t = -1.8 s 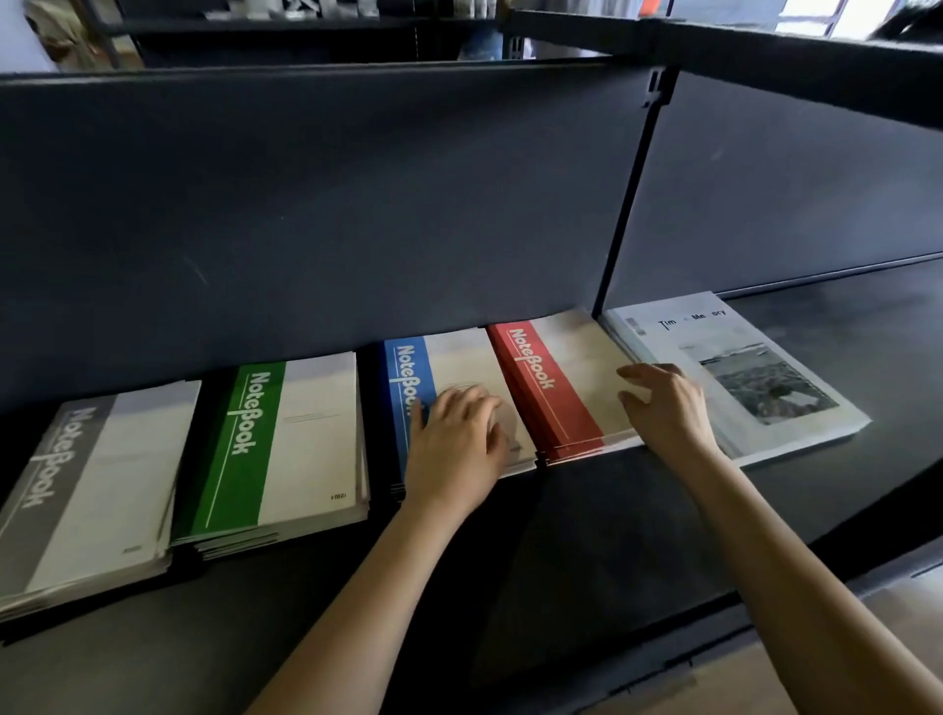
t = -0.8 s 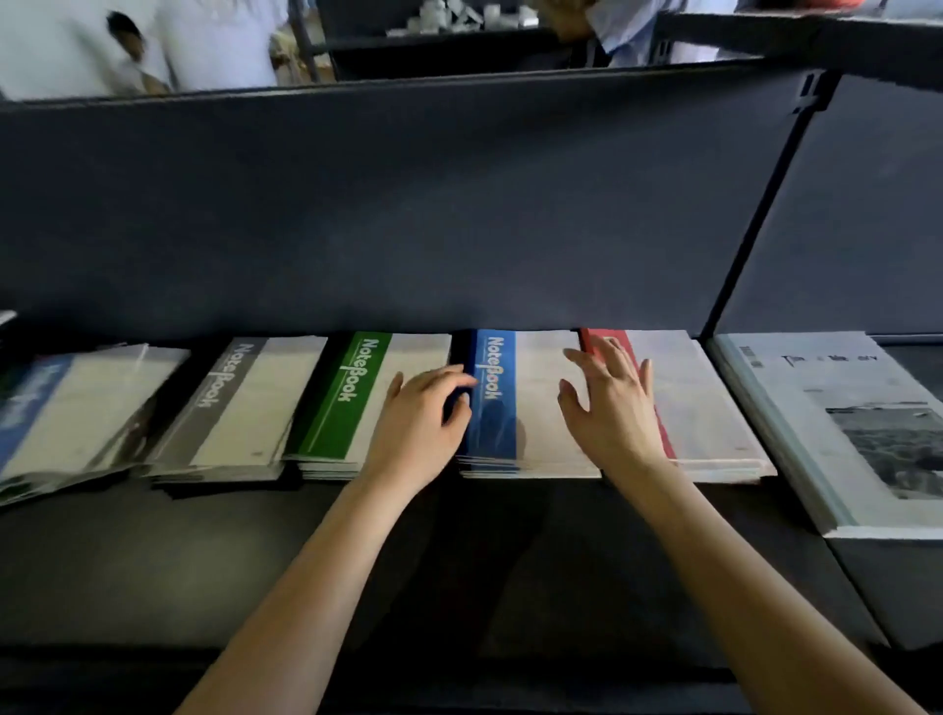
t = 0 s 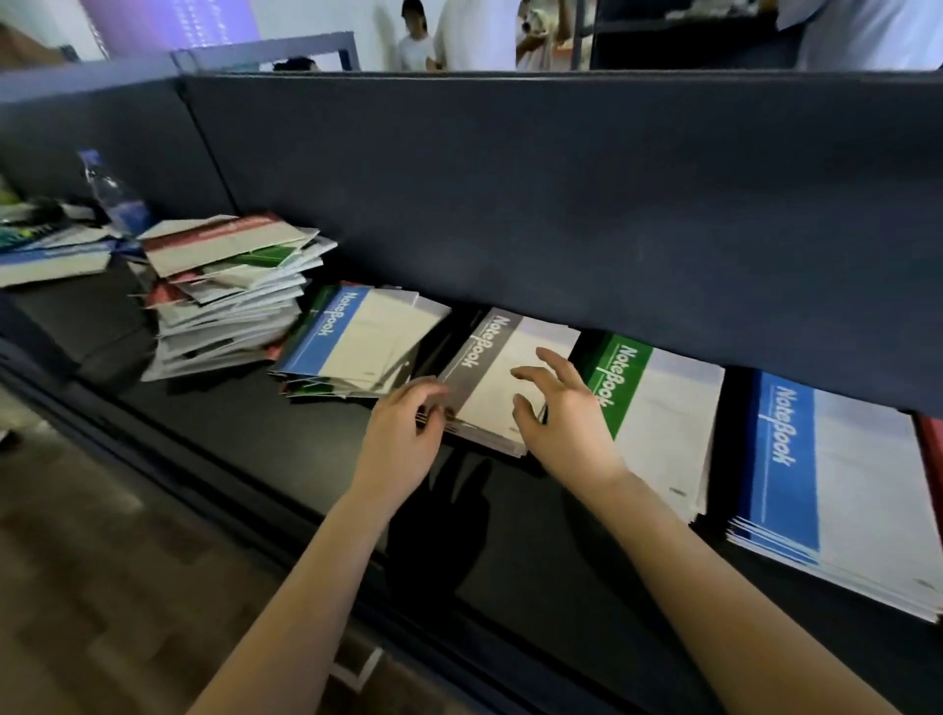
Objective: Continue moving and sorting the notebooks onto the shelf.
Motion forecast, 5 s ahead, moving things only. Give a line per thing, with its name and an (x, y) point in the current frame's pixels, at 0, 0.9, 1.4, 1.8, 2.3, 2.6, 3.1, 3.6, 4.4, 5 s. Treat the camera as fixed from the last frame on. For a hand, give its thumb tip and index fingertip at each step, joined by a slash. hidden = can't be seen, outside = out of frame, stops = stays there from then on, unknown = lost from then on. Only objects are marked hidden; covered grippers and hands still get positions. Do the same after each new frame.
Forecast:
blue-striped notebook: (351, 336) (357, 336) (351, 337) (350, 327) (356, 334) (369, 333) (380, 321) (470, 308) (890, 451) outside
gray-striped notebook: (424, 318) (424, 318) (414, 309) (408, 297) (406, 307) (411, 296) (421, 276) (525, 301) (735, 439) (707, 400)
left hand: (435, 411)/(448, 390) (318, 330)/(312, 304) (312, 340)/(311, 320) (305, 333)/(311, 319) (315, 349)/(330, 332) (332, 354)/(348, 329) (341, 340)/(344, 315) (413, 335)/(390, 281) (697, 436)/(682, 373) (634, 401)/(626, 363)
right hand: (516, 398)/(513, 372) (358, 339)/(390, 312) (362, 330)/(402, 316) (360, 330)/(399, 309) (365, 341)/(403, 318) (372, 350)/(411, 320) (386, 331)/(415, 284) (496, 337)/(532, 301) outside outside

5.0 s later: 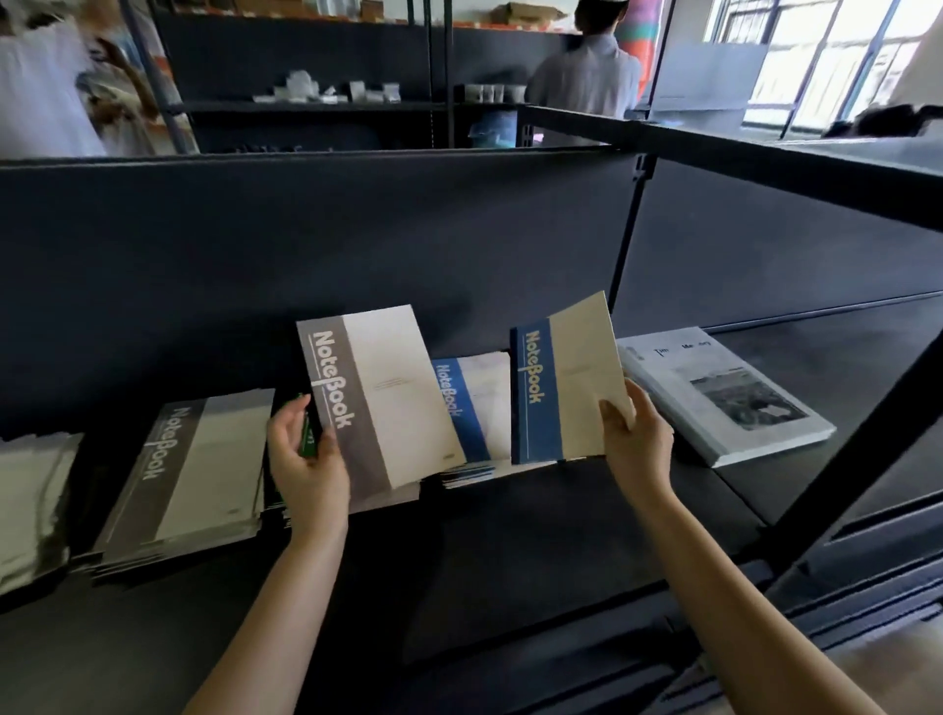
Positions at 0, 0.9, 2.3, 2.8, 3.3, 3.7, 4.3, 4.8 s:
blue-striped notebook: (569, 383) (489, 405) stops
gray-striped notebook: (383, 398) (213, 461) (104, 460) stops
green-striped notebook: (26, 509) (26, 509) (26, 509) (26, 509) (69, 520) (64, 509) (78, 434) (305, 378)
red-striped notebook: hidden hidden hidden outside outside outside outside (156, 395)
left hand: (332, 425)/(310, 398) (150, 504)/(127, 482) (124, 470)/(132, 444) outside outside outside outside (153, 432)/(113, 407)
right hand: (607, 401)/(615, 377) (441, 412)/(433, 385) (211, 448)/(199, 436) outside outside/(12, 500) outside (32, 467)/(30, 408) (300, 419)/(328, 382)

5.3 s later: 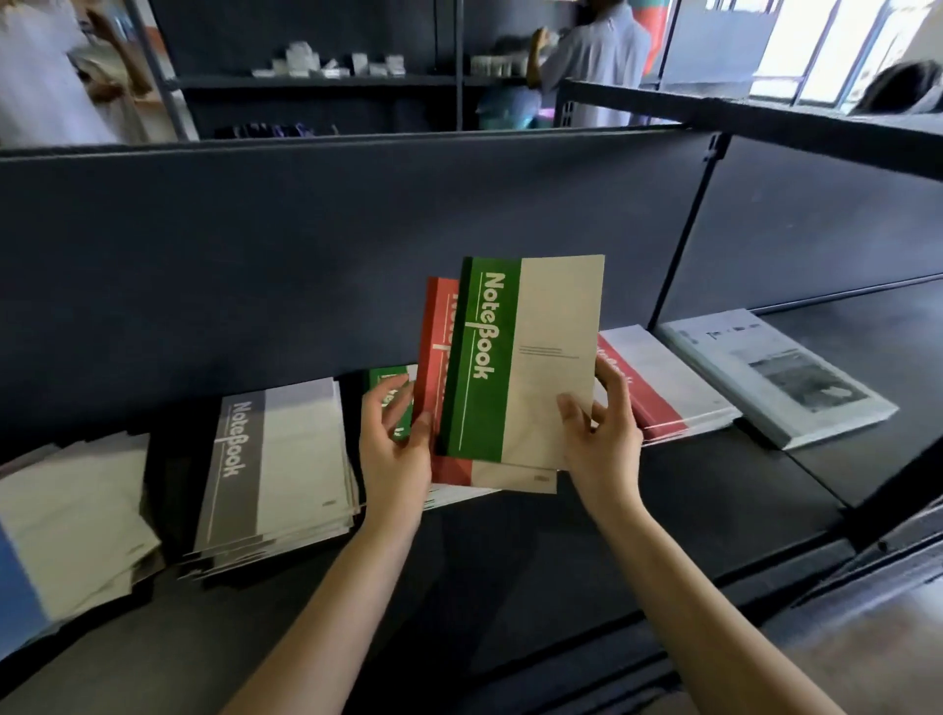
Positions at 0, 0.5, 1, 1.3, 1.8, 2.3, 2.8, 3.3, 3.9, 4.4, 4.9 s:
green-striped notebook: (525, 361) (646, 345) (501, 367) (428, 414) stops
red-striped notebook: (441, 383) (520, 390) (324, 426) (243, 450) (364, 402) (625, 333) (641, 389) (633, 367) stops
blue-striped notebook: (59, 545) (59, 545) (59, 545) (59, 545) (59, 545) (59, 545) (59, 545) (59, 545) (59, 545) (59, 545) (122, 531)
left hand: (428, 410)/(408, 377) (482, 412)/(466, 389) (277, 475)/(266, 458) (184, 520)/(168, 499) (306, 446)/(298, 434) (559, 415)/(559, 383) (615, 437)/(592, 411) (591, 418)/(564, 391) (264, 497)/(254, 478) outside outside
right hand: (563, 393)/(586, 359) (692, 367)/(698, 329) (544, 373)/(549, 339) (474, 419)/(473, 370) (430, 422)/(438, 374) (677, 376)/(684, 331) (708, 398)/(704, 378) (670, 378)/(668, 356) (349, 415)/(348, 378) (34, 535)/(73, 463) (30, 585)/(101, 500)

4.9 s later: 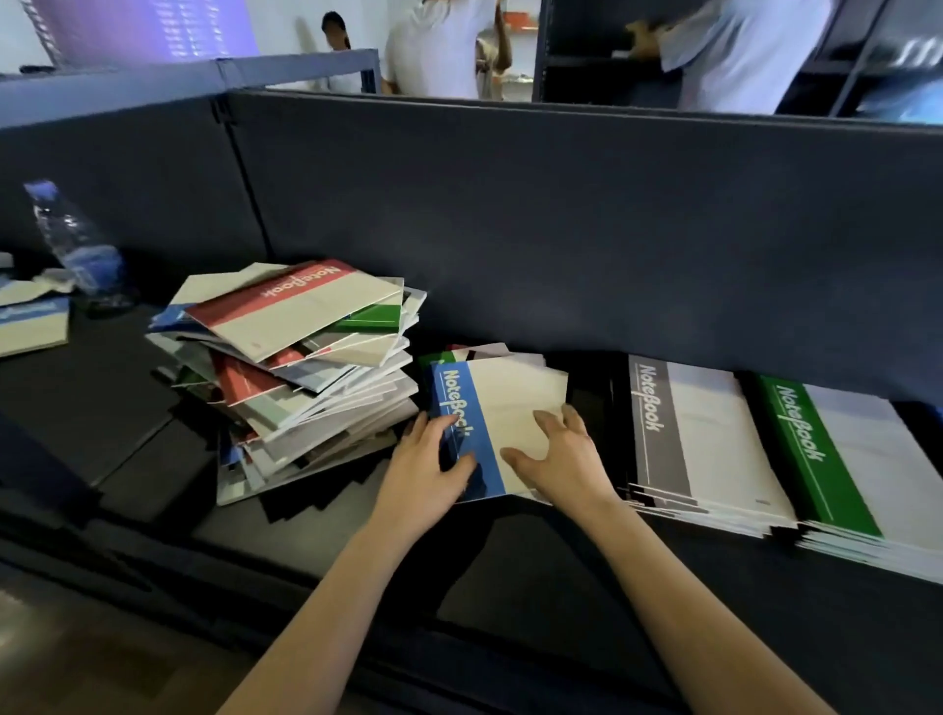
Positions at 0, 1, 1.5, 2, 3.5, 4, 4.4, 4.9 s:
blue-striped notebook: (498, 427) (509, 427) (507, 426) (667, 408) outside stops
gray-striped notebook: hidden hidden hidden (783, 353) (918, 507) (847, 520) (821, 499) (787, 426)
green-striped notebook: hidden hidden (489, 319) (662, 272) (782, 408) (712, 424) (672, 491) (575, 454)
left hand: (473, 449)/(456, 416) (470, 406)/(450, 401) (456, 403)/(433, 373) (597, 389)/(569, 344) (848, 515)/(847, 475) (796, 541)/(762, 509) (709, 551)/(692, 522) (550, 505)/(535, 485)
right hand: (505, 447)/(540, 404) (533, 459)/(535, 421) (537, 454)/(535, 418) (696, 435)/(770, 383) outside (915, 570)/(913, 484) (872, 543)/(902, 513) (829, 462)/(848, 420)

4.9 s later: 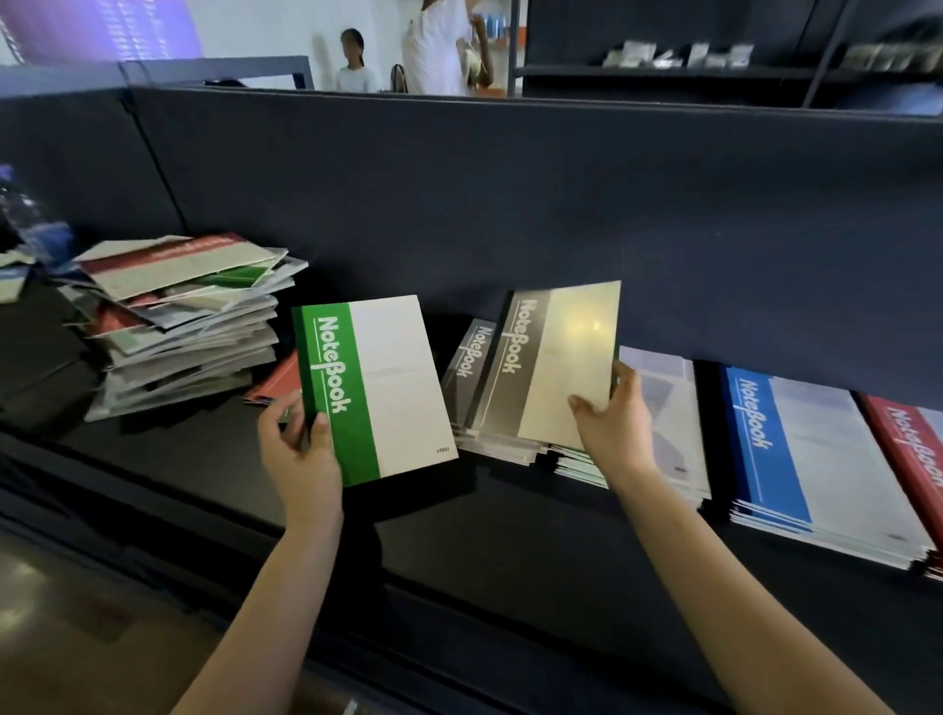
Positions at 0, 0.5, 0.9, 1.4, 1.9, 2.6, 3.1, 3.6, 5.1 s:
gray-striped notebook: (550, 366) (484, 377) stops
green-striped notebook: (376, 388) (359, 333) (522, 338) (636, 411) stops
red-striped notebook: (277, 383) (277, 383) (277, 383) (277, 383) (277, 383) (277, 383) (277, 383) (340, 359) (392, 258)
left hand: (321, 418)/(298, 396) (306, 358)/(287, 336) (463, 354)/(452, 322) (565, 403)/(558, 378) (580, 419)/(561, 396) (388, 422)/(376, 399) (299, 396)/(275, 372) (316, 395)/(286, 370) (356, 325)/(307, 252)
right hand: (575, 395)/(606, 363) (518, 414)/(528, 337) (537, 373)/(593, 317) (651, 428)/(655, 396) (607, 429)/(654, 402) (534, 405)/(527, 388) (341, 400)/(355, 370) (339, 389)/(359, 361) (422, 296)/(453, 283)

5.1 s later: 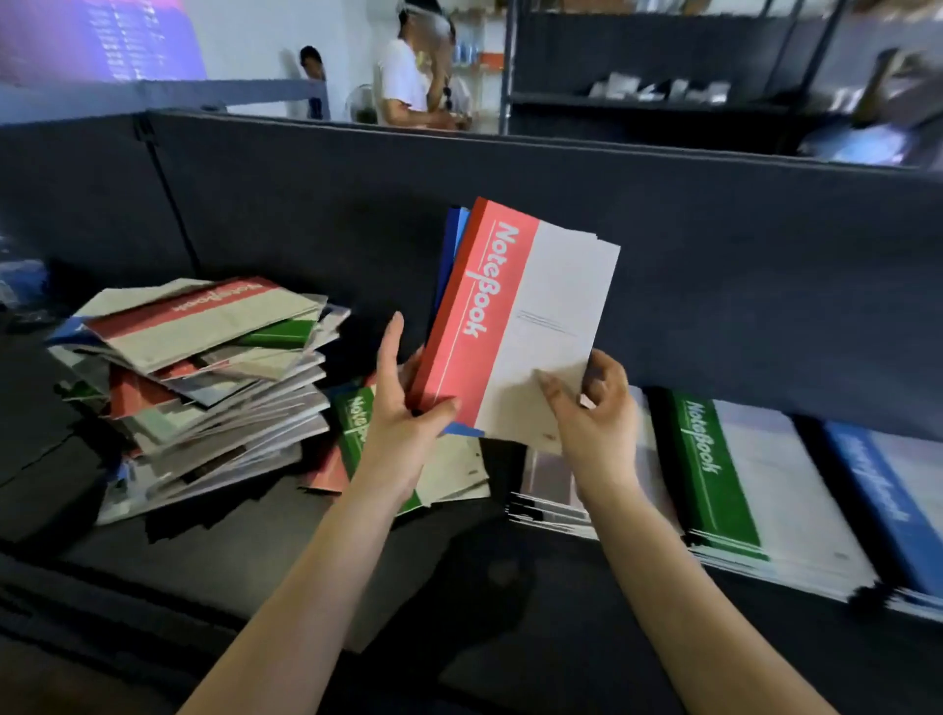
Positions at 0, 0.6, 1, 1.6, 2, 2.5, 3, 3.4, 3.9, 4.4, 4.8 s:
red-striped notebook: (516, 327) (822, 434) outside outside outside stops
blue-striped notebook: (451, 273) (757, 404) (941, 474) outside outside outside outside outside stops
gray-striped notebook: hidden hidden hidden hidden hidden (926, 393) (816, 427) (822, 439) (683, 430) (601, 449) (594, 447)
left hand: (459, 400)/(405, 318) (728, 436)/(719, 389) (868, 487)/(918, 461) (905, 507)/(911, 463) (907, 498)/(915, 457) (915, 486)/(901, 427) (780, 455)/(756, 405) (786, 464)/(754, 415) (652, 457)/(611, 409) (560, 452)/(551, 403) (552, 448)/(540, 411)
right hand: (542, 368)/(574, 350) (886, 495)/(931, 487) outside outside outside outside outside outside (899, 492)/(887, 443) (676, 513)/(649, 495) (648, 509)/(625, 495)

